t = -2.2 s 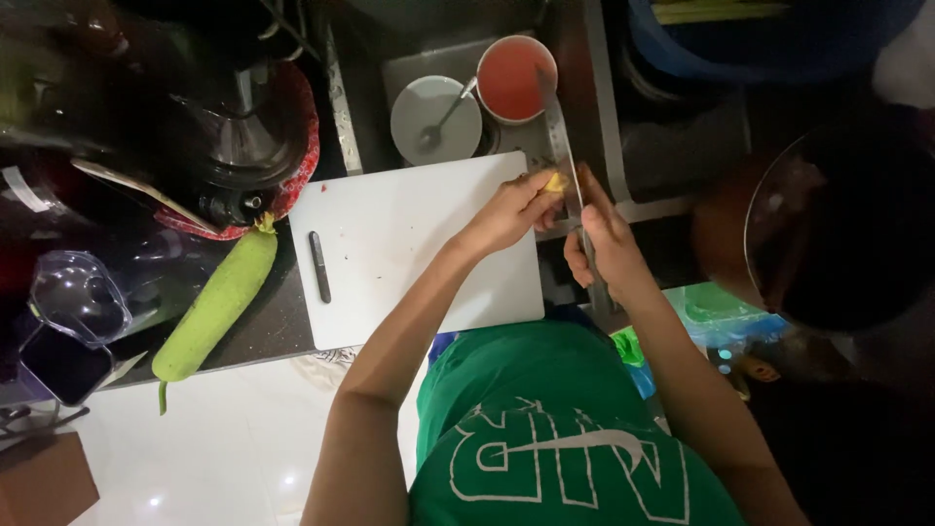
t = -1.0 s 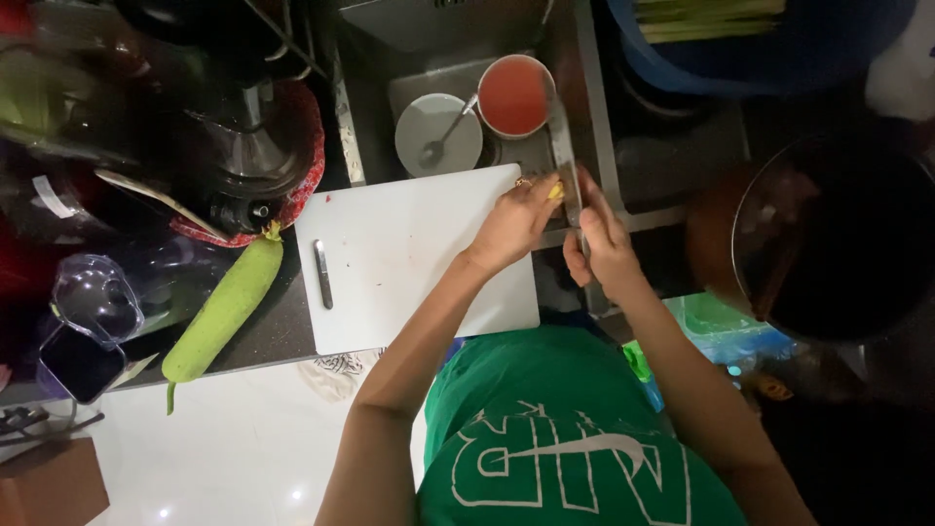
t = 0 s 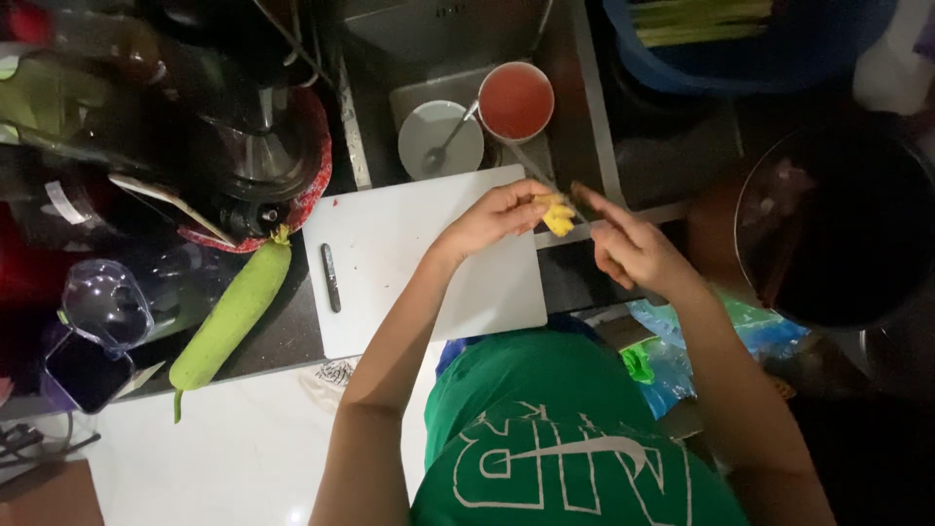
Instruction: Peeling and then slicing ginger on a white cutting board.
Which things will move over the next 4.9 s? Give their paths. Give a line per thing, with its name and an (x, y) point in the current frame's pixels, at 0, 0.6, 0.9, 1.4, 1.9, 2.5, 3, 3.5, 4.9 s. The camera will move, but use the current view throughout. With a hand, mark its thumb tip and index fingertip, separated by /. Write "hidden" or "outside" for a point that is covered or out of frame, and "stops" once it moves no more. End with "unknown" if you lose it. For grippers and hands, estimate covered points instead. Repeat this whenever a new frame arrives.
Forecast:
yellow ginger piece: (557, 216) (561, 220) (574, 211) (572, 225) (569, 212) (570, 195) (549, 212) (557, 219) (553, 185)
steel kitchen knife: (573, 213) (588, 218) (593, 205) (596, 227) (573, 212) (601, 201) (564, 203) (611, 201) (574, 184)
left hand: (542, 206)/(555, 202) (551, 219)/(564, 208) (559, 210)/(569, 203) (560, 222)/(575, 213) (559, 209)/(567, 196) (563, 206)/(570, 186) (549, 187)/(576, 186) (550, 186)/(572, 194) (537, 167)/(553, 175)
right hand: (600, 233)/(581, 193) (600, 234)/(582, 203) (615, 233)/(596, 191) (615, 238)/(597, 205) (600, 238)/(585, 199) (623, 210)/(593, 198) (591, 228)/(571, 186) (615, 216)/(604, 228) (590, 209)/(572, 187)

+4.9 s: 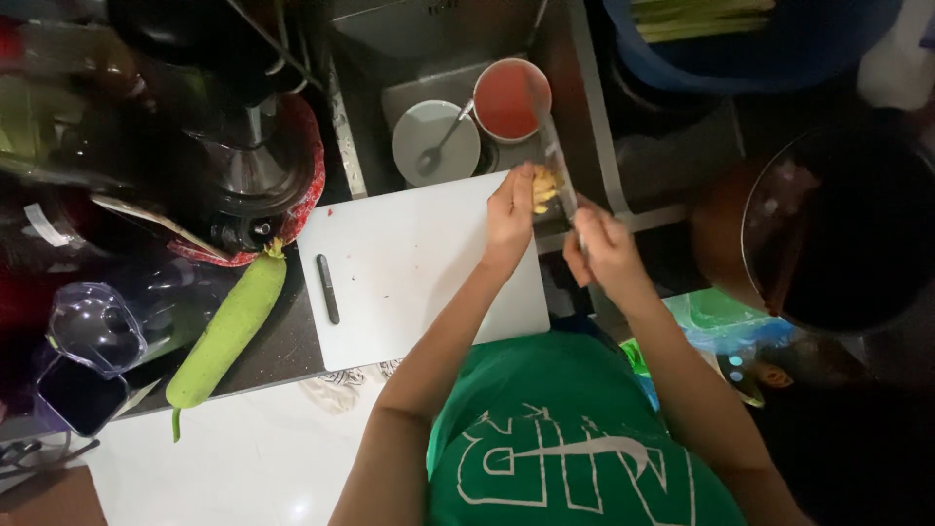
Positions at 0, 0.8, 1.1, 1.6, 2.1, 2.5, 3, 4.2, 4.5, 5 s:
yellow ginger piece: (542, 188) (556, 193) (549, 196) (546, 203) (553, 185) (568, 217) (546, 201) (528, 219) (540, 221) (543, 208)
steel kitchen knife: (562, 187) (550, 202) (586, 202) (573, 202) (543, 203) (589, 176) (535, 218) (541, 232) (538, 240) (538, 223)
left hand: (525, 171)/(541, 178) (537, 178)/(556, 185) (538, 177)/(551, 192) (536, 186)/(550, 192) (533, 180)/(546, 181) (549, 196)/(560, 199) (534, 180)/(546, 191) (544, 189)/(545, 206) (554, 209)/(552, 214) (552, 180)/(553, 194)
right hand: (579, 212)/(561, 190) (570, 230)/(573, 183) (597, 211)/(586, 214) (589, 211)/(579, 213) (552, 242)/(575, 185) (592, 197)/(587, 167) (566, 253)/(566, 188) (578, 259)/(554, 213) (575, 273)/(556, 221) (573, 263)/(561, 201)

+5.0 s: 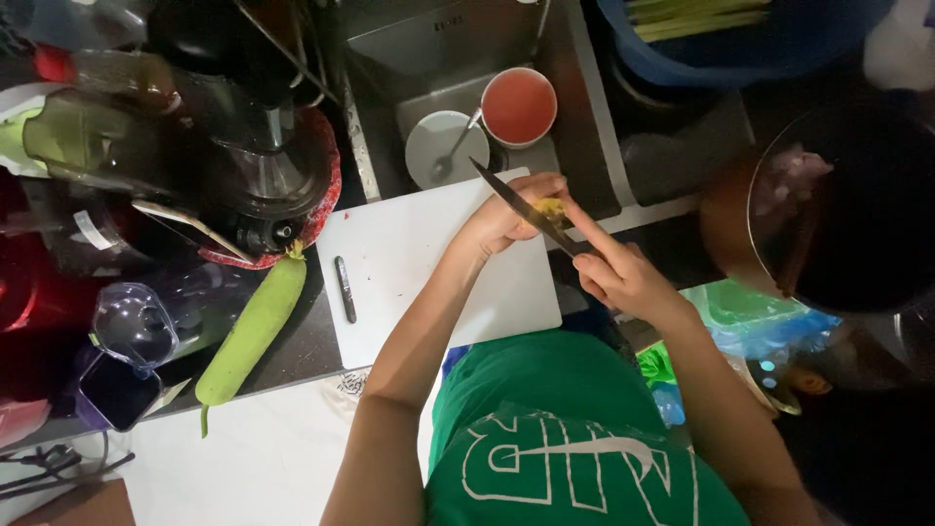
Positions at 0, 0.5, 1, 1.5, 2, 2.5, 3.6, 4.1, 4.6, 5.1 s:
yellow ginger piece: (549, 210) (544, 193) (548, 206) (549, 194) (550, 182) (565, 179) (552, 172) (552, 181) (542, 192) (525, 199)
steel kitchen knife: (544, 225) (546, 198) (558, 212) (574, 203) (609, 194) (581, 195) (584, 196) (579, 196) (572, 184) (534, 189)
left hand: (557, 183)/(559, 197) (534, 174)/(548, 178) (548, 173)/(557, 186) (543, 169)/(555, 181) (541, 168)/(554, 166) (559, 183)/(560, 164) (546, 180)/(543, 161) (550, 192)/(546, 176) (542, 206)/(537, 189) (529, 208)/(521, 191)
right hand: (580, 264)/(567, 203) (565, 235)/(564, 192) (582, 236)/(570, 190) (591, 223)/(575, 186) (619, 201)/(594, 196) (593, 211)/(587, 170) (601, 195)/(572, 170) (595, 197)/(572, 165) (599, 202)/(566, 210) (558, 221)/(555, 179)

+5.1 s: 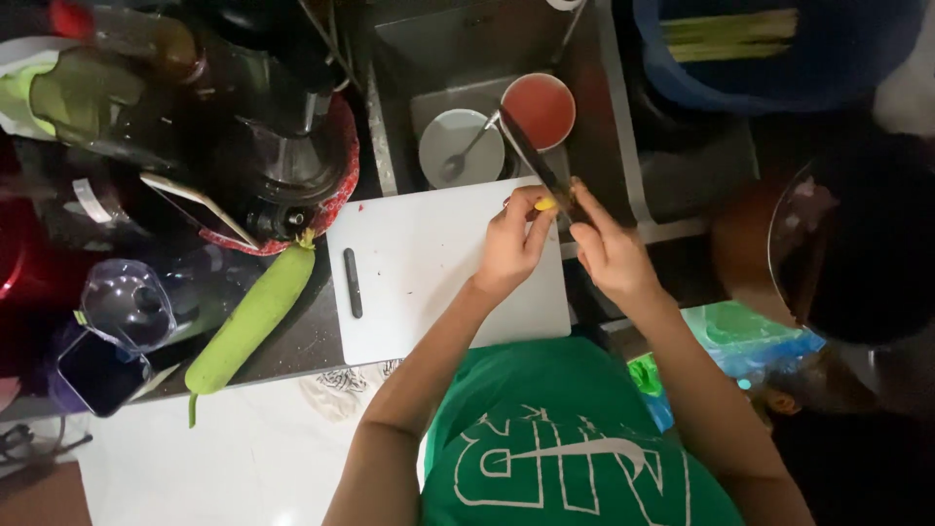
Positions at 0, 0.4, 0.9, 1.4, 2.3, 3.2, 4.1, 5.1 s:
yellow ginger piece: (546, 203) (544, 194) (546, 196) (544, 198) (551, 184) (555, 175) (552, 177) (566, 189)
steel kitchen knife: (557, 194) (596, 184) (573, 192) (569, 188) (541, 196) (570, 195) (592, 190) (613, 184)
left hand: (549, 213)/(543, 195) (537, 208)/(526, 191) (541, 205)/(533, 192) (540, 211)/(533, 196) (528, 221)/(530, 207) (556, 198)/(545, 149) (553, 193)/(542, 153) (562, 193)/(560, 164)
right hand: (578, 228)/(578, 185) (607, 204)/(586, 183) (597, 212)/(571, 211) (589, 221)/(568, 186) (556, 231)/(563, 180) (583, 220)/(583, 171) (604, 213)/(589, 180) (622, 209)/(599, 223)

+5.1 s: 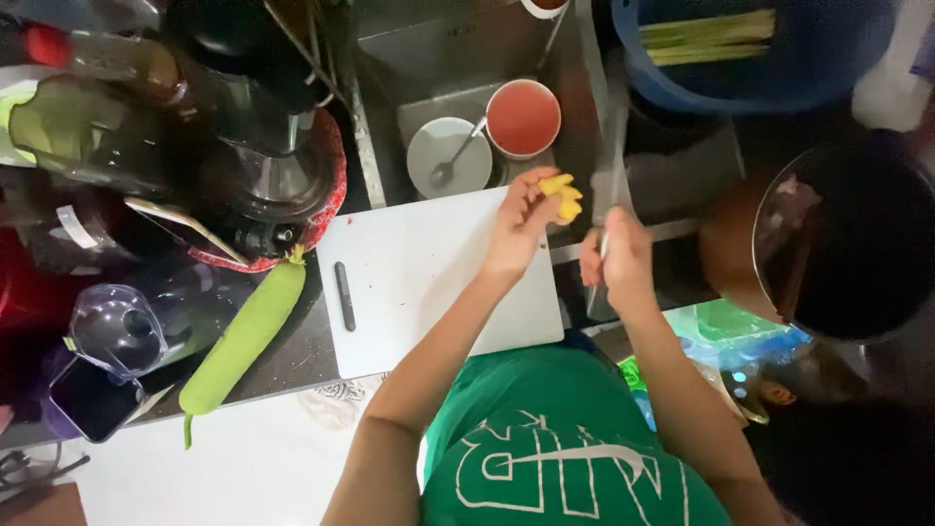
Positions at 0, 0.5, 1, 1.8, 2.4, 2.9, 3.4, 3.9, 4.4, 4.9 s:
yellow ginger piece: (561, 196) (561, 193) (562, 203) (561, 229) (553, 119) (472, 88) (454, 84) (421, 103) (411, 101) (435, 99)
steel kitchen knife: (606, 190) (596, 195) (596, 199) (639, 187) (639, 183) (672, 7) (610, 52) (470, 116) (455, 121) (608, 23)
left hand: (557, 200)/(554, 172) (562, 207)/(554, 187) (562, 210)/(567, 197) (556, 240)/(553, 223) (552, 126)/(543, 110) (470, 91)/(464, 72) (463, 80)/(455, 65) (388, 81)/(418, 80) (409, 100)/(404, 84) (468, 48)/(472, 38)
right hand: (616, 214)/(594, 229) (622, 210)/(599, 263) (617, 213)/(581, 237) (640, 204)/(635, 176) (624, 205)/(630, 177) (678, 39)/(667, 17) (628, 74)/(621, 58) (462, 112)/(456, 112) (477, 100)/(453, 72) (645, 39)/(645, 30)

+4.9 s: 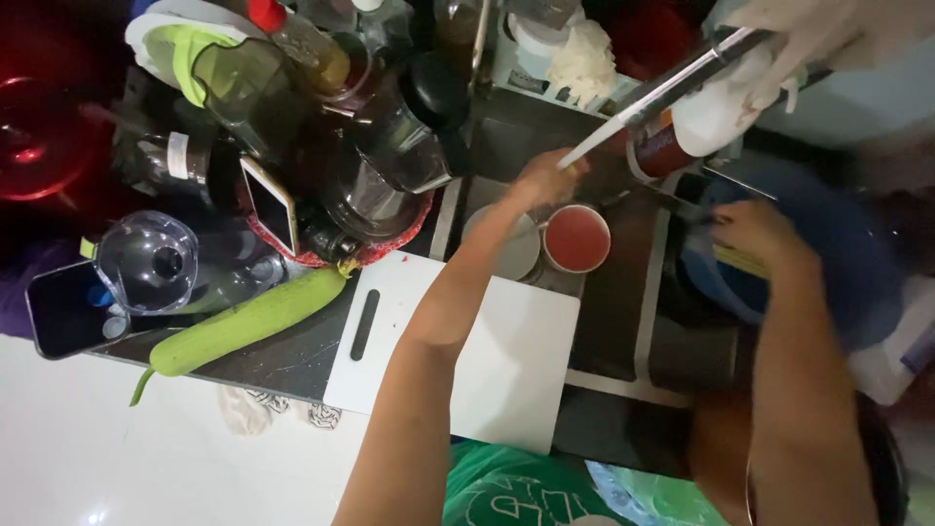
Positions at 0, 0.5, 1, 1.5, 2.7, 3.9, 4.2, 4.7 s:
yellow ginger piece: (528, 196) (553, 206) (572, 234) (588, 254) (595, 290) (602, 294) (605, 294) (612, 296)
steel kitchen knife: (687, 209) (653, 199) (556, 238) (576, 264) (601, 292) (634, 310) (656, 314) (612, 303)
left hand: (571, 172)/(577, 166) (550, 216)/(548, 200) (555, 231)/(568, 219) (577, 243)/(597, 244) (590, 268)/(606, 269) (601, 261)/(620, 289) (604, 265)/(618, 276) (604, 274)/(611, 278)
right hand: (711, 234)/(712, 227) (665, 217)/(666, 218) (565, 281)/(593, 237) (587, 305)/(605, 268) (608, 337)/(632, 290) (640, 341)/(640, 307) (654, 332)/(644, 308) (615, 342)/(625, 303)

